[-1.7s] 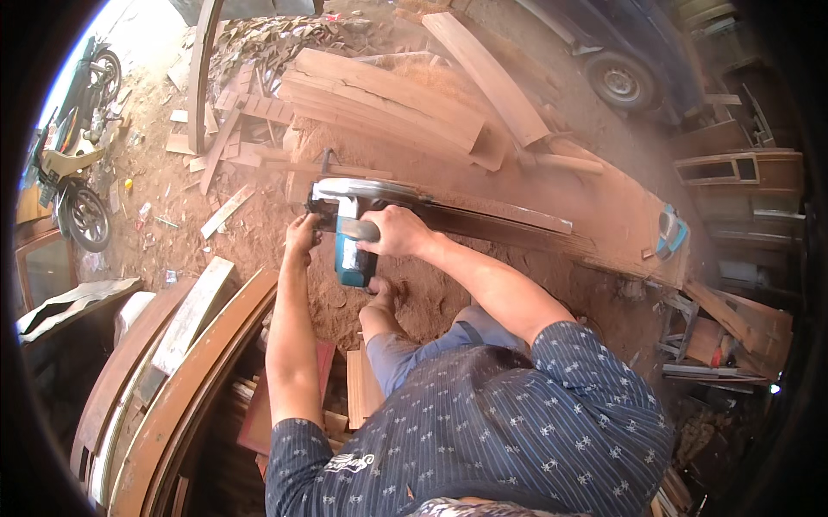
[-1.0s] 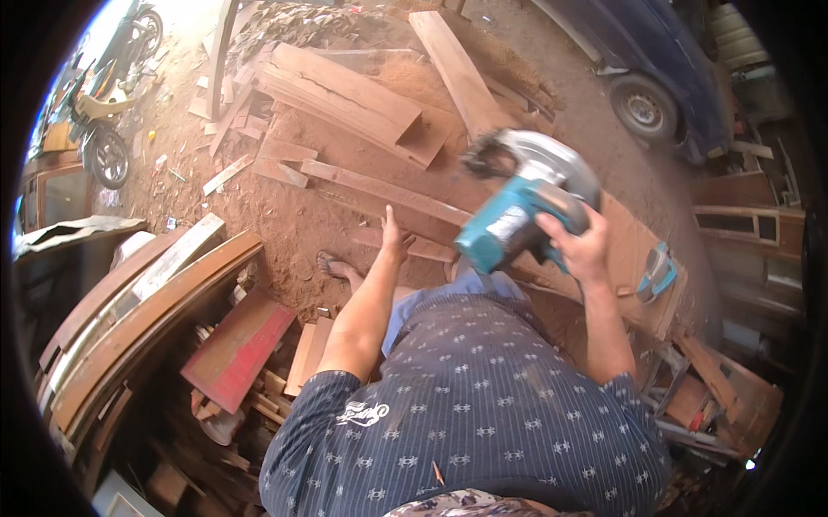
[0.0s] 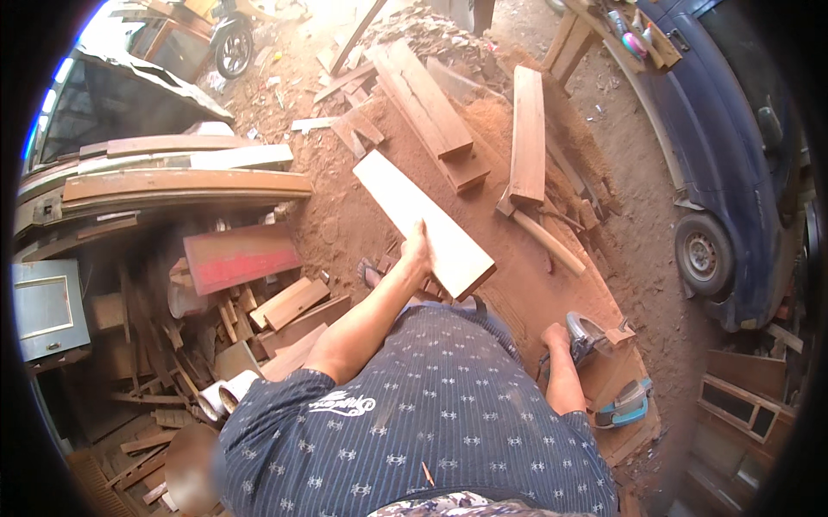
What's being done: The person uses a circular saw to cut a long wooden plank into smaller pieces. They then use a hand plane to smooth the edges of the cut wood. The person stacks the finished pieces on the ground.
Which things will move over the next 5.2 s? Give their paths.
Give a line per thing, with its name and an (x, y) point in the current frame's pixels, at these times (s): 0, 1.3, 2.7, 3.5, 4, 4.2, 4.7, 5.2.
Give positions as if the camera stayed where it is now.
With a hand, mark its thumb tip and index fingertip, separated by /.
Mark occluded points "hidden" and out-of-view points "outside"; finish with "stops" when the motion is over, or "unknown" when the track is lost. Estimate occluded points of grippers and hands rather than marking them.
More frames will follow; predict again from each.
wooden plank: (424, 222) (434, 109) (434, 109) (432, 112) (440, 105) stops
wooden plank: (528, 134) (528, 134) (528, 134) (528, 134) (528, 134) (539, 138) (546, 133) (446, 197)
thin slotted wood strip: (412, 267) (412, 267) (355, 209) (335, 116) stops
left hand: (420, 218)/(430, 230) (332, 299)/(338, 307) (333, 230)/(337, 222) (350, 253)/(341, 256) (357, 221)/(350, 224) (374, 215)/(364, 214) (390, 215)/(387, 217) (413, 170)/(445, 169)
right hand: (546, 333)/(549, 333) (505, 337)/(519, 328) (490, 349)/(502, 341) (489, 172)/(476, 182) (515, 161)/(518, 174) (541, 163)/(556, 173) (567, 158)/(563, 179) (482, 241)/(492, 237)

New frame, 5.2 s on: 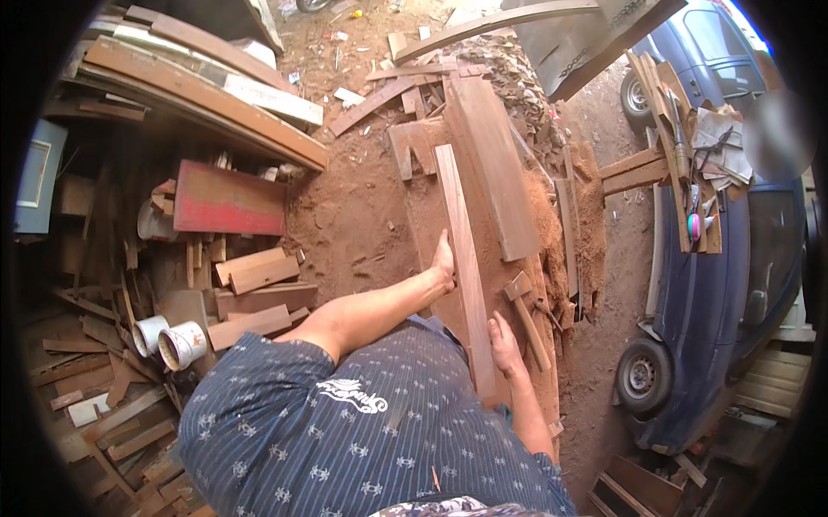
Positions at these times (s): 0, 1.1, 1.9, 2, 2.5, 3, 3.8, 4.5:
teal circular saw: (517, 420) (517, 420) (526, 455) (520, 453) (457, 416) (458, 391) (454, 378) (453, 368)
wooden plank: (466, 265) (438, 257) (441, 242) stops
left hand: (448, 227)/(476, 238) (318, 284)/(314, 289) (439, 328)/(439, 319) (469, 360)/(467, 351) (461, 380)/(452, 373) (449, 363)/(440, 354) (444, 348)/(437, 339) (442, 336)/(437, 331)
right hand: (486, 325)/(489, 317) (474, 334)/(492, 333) (519, 442)/(526, 442) (517, 455)/(521, 453) (456, 445)/(462, 438) (456, 420)/(465, 415) (451, 407)/(459, 401) (447, 395)/(456, 391)

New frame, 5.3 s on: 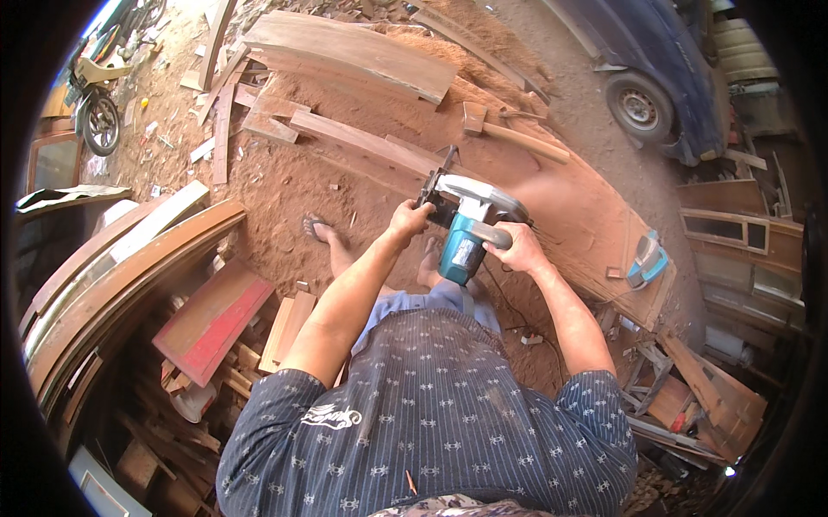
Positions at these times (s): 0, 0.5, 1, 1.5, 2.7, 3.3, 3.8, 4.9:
teal circular saw: (470, 224) (450, 213) (430, 202) (405, 192) (344, 169) (316, 157) (298, 151) (299, 151)
left hand: (432, 206)/(427, 209) (416, 201)/(410, 204) (398, 195)/(393, 198) (378, 186)/(375, 190) (330, 166)/(330, 171) (308, 155)/(309, 161) (290, 149)/(292, 156) (277, 146)/(277, 149)
right hand: (488, 247)/(492, 237) (470, 239)/(474, 228) (449, 231)/(455, 220) (428, 222)/(435, 210) (366, 193)/(374, 184) (338, 180)/(345, 170) (317, 171)/(323, 160) (311, 178)/(316, 161)

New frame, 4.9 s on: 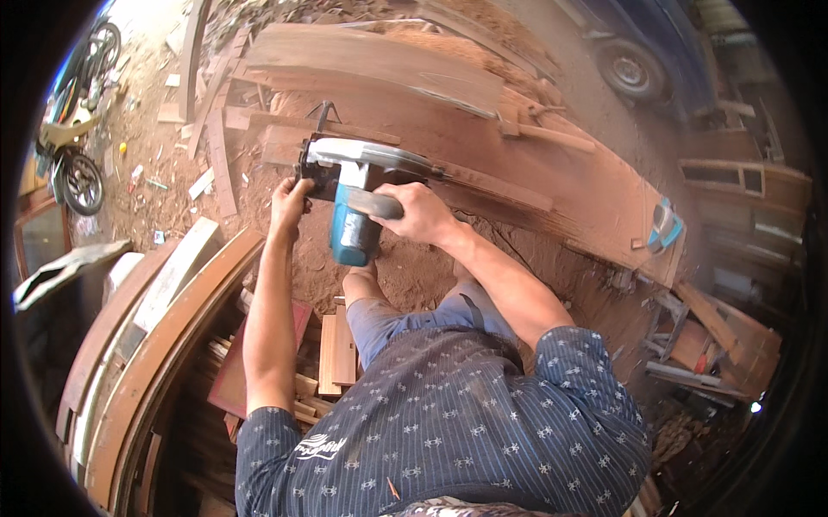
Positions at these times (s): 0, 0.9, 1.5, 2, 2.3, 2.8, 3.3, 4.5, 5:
teal circular saw: (357, 191) (645, 212) (616, 217) (616, 217) (616, 217) (615, 212) (666, 238) (597, 249) (584, 246)
wooden plank: (459, 178) (446, 177) (438, 131) (405, 163) (394, 162) (384, 152) stops
left hand: (313, 181)/(313, 184) (506, 211)/(514, 191) (505, 173)/(467, 101) (334, 298)/(315, 298) (343, 330)/(339, 335) (382, 260)/(372, 254) (566, 232)/(550, 225) (523, 220)/(513, 221) (515, 218)/(505, 219)
right hand: (379, 219)/(378, 200) (610, 210)/(606, 198) (521, 218)/(526, 165) (468, 197)/(472, 172) (464, 188)/(469, 161) (576, 220)/(577, 219) (647, 233)/(645, 223) (585, 252)/(582, 240) (576, 250)/(575, 238)

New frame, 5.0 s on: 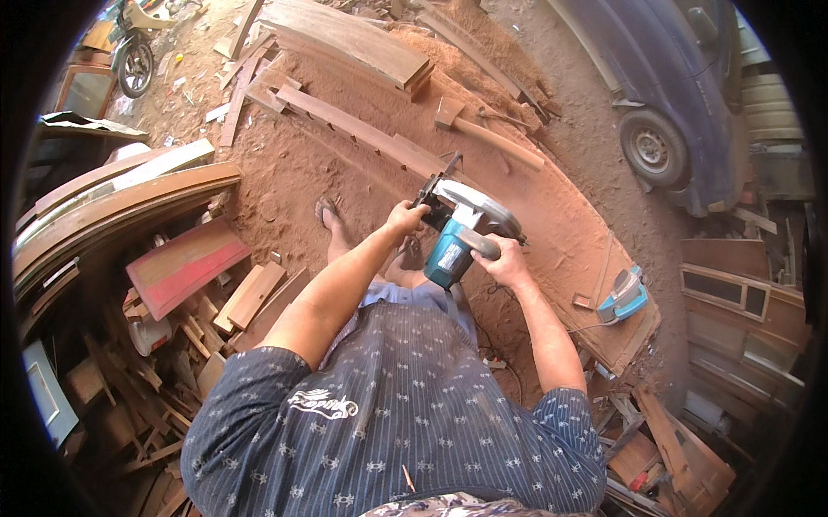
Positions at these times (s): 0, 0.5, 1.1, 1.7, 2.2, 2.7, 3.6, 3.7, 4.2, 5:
teal circular saw: (461, 229) (443, 217) (410, 193) (369, 167) (344, 150) (308, 130) (287, 108) (284, 104) (265, 96) (421, 77)
left hand: (428, 208)/(422, 210) (417, 199)/(412, 201) (394, 186)/(390, 190) (363, 169)/(360, 174) (337, 155)/(336, 159) (321, 143)/(321, 149) (296, 126)/(297, 131) (292, 124)/(293, 129) (274, 117)/(277, 122) (330, 159)/(333, 174)
right hand: (475, 253)/(479, 242) (463, 243)/(467, 233) (437, 229)/(443, 219) (399, 207)/(404, 197) (368, 190)/(375, 179) (345, 172)/(351, 163) (314, 150)/(322, 140) (309, 146)/(316, 136) (287, 136)/(295, 124) (480, 153)/(489, 137)

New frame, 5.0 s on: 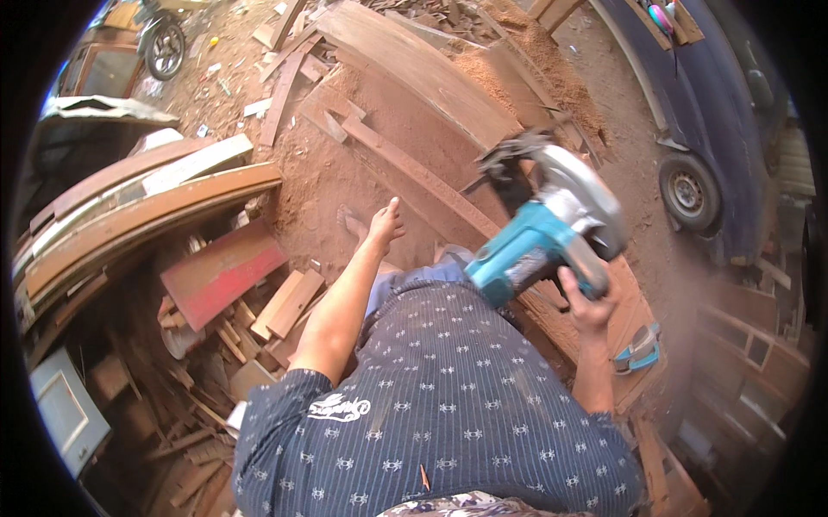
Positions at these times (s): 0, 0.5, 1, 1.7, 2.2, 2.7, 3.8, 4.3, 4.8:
teal circular saw: (546, 222) (637, 302) (603, 303) (606, 302) (606, 302) (585, 309) hidden hidden hidden
wooden plank: (420, 176) (456, 195) (442, 208) (429, 79) (414, 71) (414, 71) hidden hidden hidden
thin slotted wood strip: hidden hidden hidden hidden hidden (419, 248) (443, 226) (441, 227) (434, 228)
left hand: (396, 199)/(395, 208) (474, 198)/(447, 209) (441, 211)/(434, 217) (438, 94)/(425, 106) (366, 250)/(362, 257) (396, 336)/(388, 337) (395, 357)/(387, 352) stops
right hand: (566, 272)/(576, 258) (648, 292)/(647, 287) (563, 301)/(568, 300) (562, 296)/(569, 291) (556, 298)/(566, 294) (453, 293)/(460, 283) (441, 234)/(457, 211) (439, 235)/(452, 219) (438, 232)/(442, 224)

